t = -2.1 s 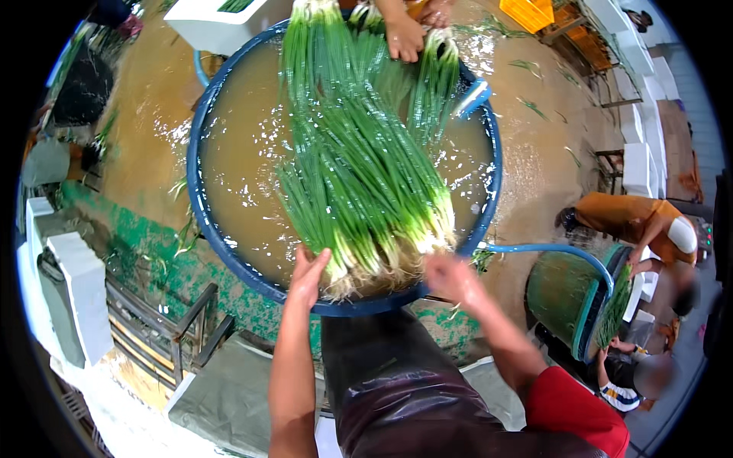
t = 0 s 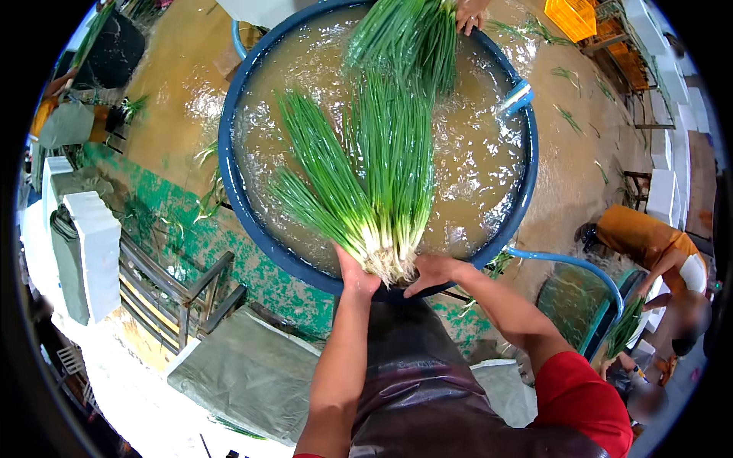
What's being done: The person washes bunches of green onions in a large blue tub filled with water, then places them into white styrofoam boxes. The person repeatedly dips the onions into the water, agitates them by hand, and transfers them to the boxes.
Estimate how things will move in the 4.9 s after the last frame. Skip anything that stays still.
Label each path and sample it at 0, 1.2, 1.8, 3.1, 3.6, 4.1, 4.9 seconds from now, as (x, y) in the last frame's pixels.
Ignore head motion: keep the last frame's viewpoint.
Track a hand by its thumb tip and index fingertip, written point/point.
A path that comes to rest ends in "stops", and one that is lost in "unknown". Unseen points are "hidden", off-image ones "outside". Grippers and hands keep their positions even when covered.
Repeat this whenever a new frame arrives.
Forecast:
bunch of green onions: (372, 183) (360, 185) (378, 195) (382, 171) (383, 163) (388, 177) (389, 194)
left hand: (334, 231)/(370, 216) (358, 231)/(344, 208) (347, 247)/(335, 220) (374, 236)/(370, 217) (377, 227)/(360, 204) (362, 246)/(365, 244) (373, 252)/(371, 234)
right hand: (408, 287)/(409, 270) (390, 236)/(410, 205) (418, 257)/(431, 230) (396, 240)/(393, 219) (395, 233)/(391, 217) (407, 254)/(399, 247) (406, 251)/(404, 244)

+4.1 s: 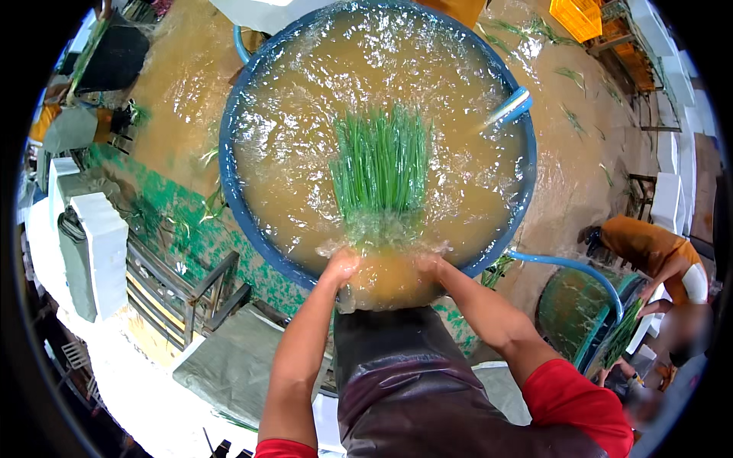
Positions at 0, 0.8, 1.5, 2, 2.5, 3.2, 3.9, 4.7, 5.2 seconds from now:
bunch of green onions: (381, 183) (380, 204) (374, 178) (379, 170) (352, 261) (223, 427) (244, 437) (246, 436) (249, 443)
left hand: (357, 253)/(360, 250) (367, 261)/(365, 242) (363, 235)/(366, 227) (371, 220)/(369, 202) (343, 284)/(347, 264) (244, 430)/(236, 418) (274, 442)/(273, 439) (263, 431)/(271, 441) (263, 437)/(271, 443)
right hand: (403, 259)/(395, 252) (400, 258)/(398, 250) (392, 243)/(386, 227) (391, 220)/(388, 208) (367, 293)/(355, 288) (251, 426)/(246, 414) (275, 436)/(281, 431) (255, 426)/(251, 429) (239, 432)/(237, 436)

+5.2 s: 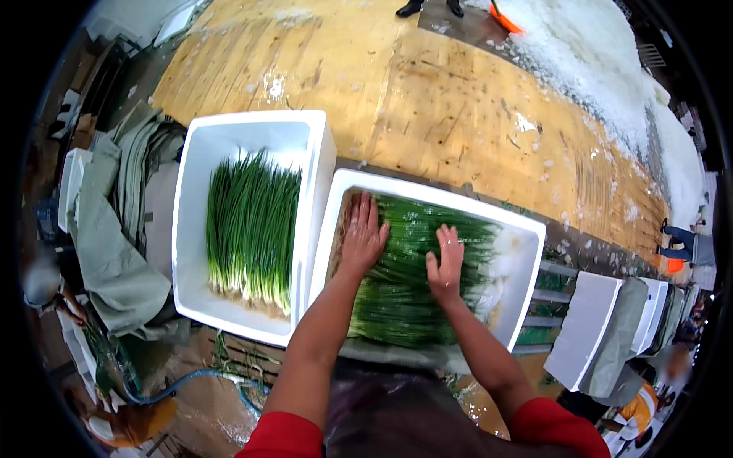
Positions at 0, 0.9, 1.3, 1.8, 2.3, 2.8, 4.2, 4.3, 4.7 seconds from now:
bunch of green onions: (412, 250) (411, 262) (397, 273) stops
bunch of green onions: (267, 235) (267, 235) (267, 235) (267, 235) (263, 242) (257, 242) (262, 238) (261, 241) (246, 240)
left hand: (390, 228)/(376, 203) (347, 331)/(346, 313) (252, 331)/(244, 319) (266, 281)/(262, 276) (255, 269)/(252, 267) (263, 271)/(259, 269) (269, 280)/(268, 271) (263, 277)/(264, 268) (258, 284)/(265, 282)
right hand: (433, 254)/(440, 231) (375, 234)/(377, 234) (372, 236)/(377, 230) (298, 298)/(306, 285) (302, 294)/(311, 291) (283, 301)/(296, 294) (271, 290)/(280, 287) (268, 289)/(275, 285) (264, 285)/(268, 282)

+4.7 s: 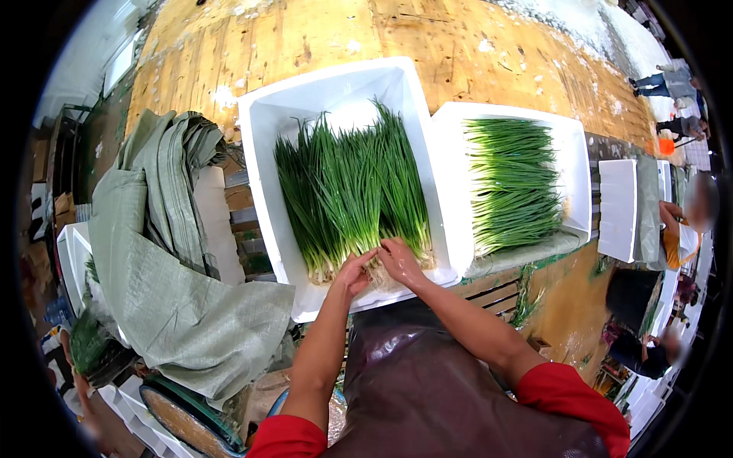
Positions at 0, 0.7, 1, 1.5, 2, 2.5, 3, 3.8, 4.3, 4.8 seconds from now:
bunch of green onions: (353, 206) (344, 210) (343, 211) (328, 214) (349, 215) (320, 214) (338, 212) (337, 210) (350, 212) (357, 209)
left hand: (372, 251)/(374, 248) (356, 259)/(359, 256) (357, 262)/(363, 260) (331, 263)/(334, 250) (369, 256)/(374, 255) (334, 254)/(340, 254) (344, 261)/(350, 263) (341, 259)/(352, 247) (373, 252)/(380, 251) (362, 253)/(369, 252)
right hand: (381, 248)/(382, 245) (378, 262)/(380, 254) (382, 269)/(380, 262) (379, 256)/(380, 249) (374, 270)/(376, 249) (381, 252)/(391, 246) (397, 250)/(399, 248) (418, 225)/(418, 221) (366, 242)/(383, 235) (398, 251)/(428, 226)

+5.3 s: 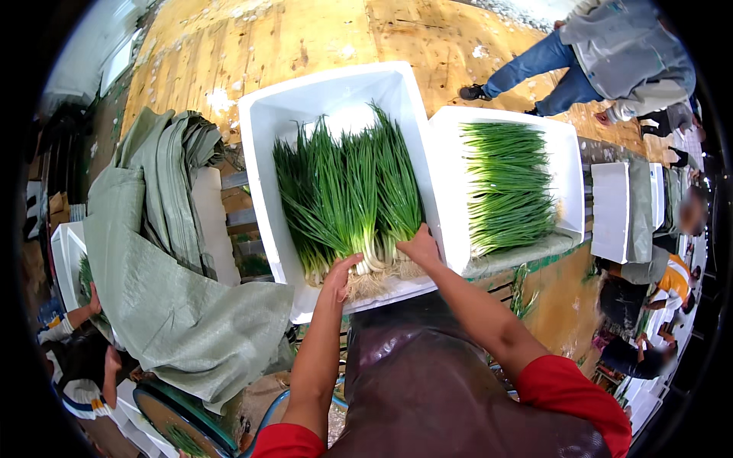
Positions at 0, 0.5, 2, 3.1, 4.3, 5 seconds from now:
bunch of green onions: (357, 208) (367, 212) (470, 431) (451, 395) (469, 414) (467, 418)
left hand: (362, 254)/(364, 255) (373, 253)/(377, 254) (456, 427)/(461, 414) (447, 393)/(449, 387) (467, 404)/(468, 401) (465, 408)/(463, 405)
right hand: (403, 244)/(422, 228) (389, 256)/(392, 243) (450, 432)/(448, 422) (429, 394)/(426, 389) (469, 403)/(464, 407) (461, 410)/(458, 411)

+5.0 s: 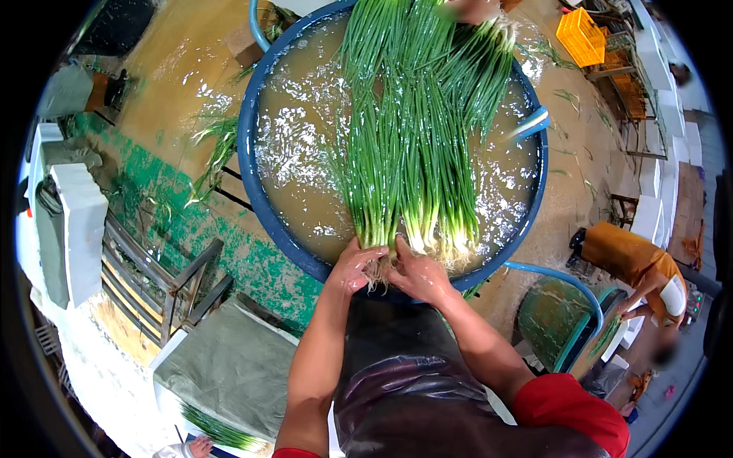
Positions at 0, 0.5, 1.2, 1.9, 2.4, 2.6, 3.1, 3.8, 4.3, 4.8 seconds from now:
bunch of green onions: (407, 183) (398, 176) (400, 181) (384, 177) (379, 180) (383, 184) (391, 190) (402, 184) (402, 196) (393, 179)
single green onion stalk: hidden hidden hidden (393, 317) (452, 223) (490, 215) (480, 219) hidden hidden hidden
left hand: (385, 248)/(385, 230) (393, 244)/(392, 225) (404, 251)/(406, 232) (389, 243)/(385, 222) (378, 250)/(375, 230) (380, 251)/(376, 232) (382, 251)/(378, 237) (397, 252)/(390, 232) (378, 270)/(381, 264) (386, 250)/(388, 242)
right hand: (393, 266)/(401, 241) (411, 239)/(415, 248) (413, 235)/(413, 237) (422, 342)/(426, 339) (462, 244)/(462, 235) (479, 241)/(482, 239) (478, 244)/(473, 237) (419, 244)/(419, 228) (418, 264)/(423, 249) (411, 248)/(408, 239)

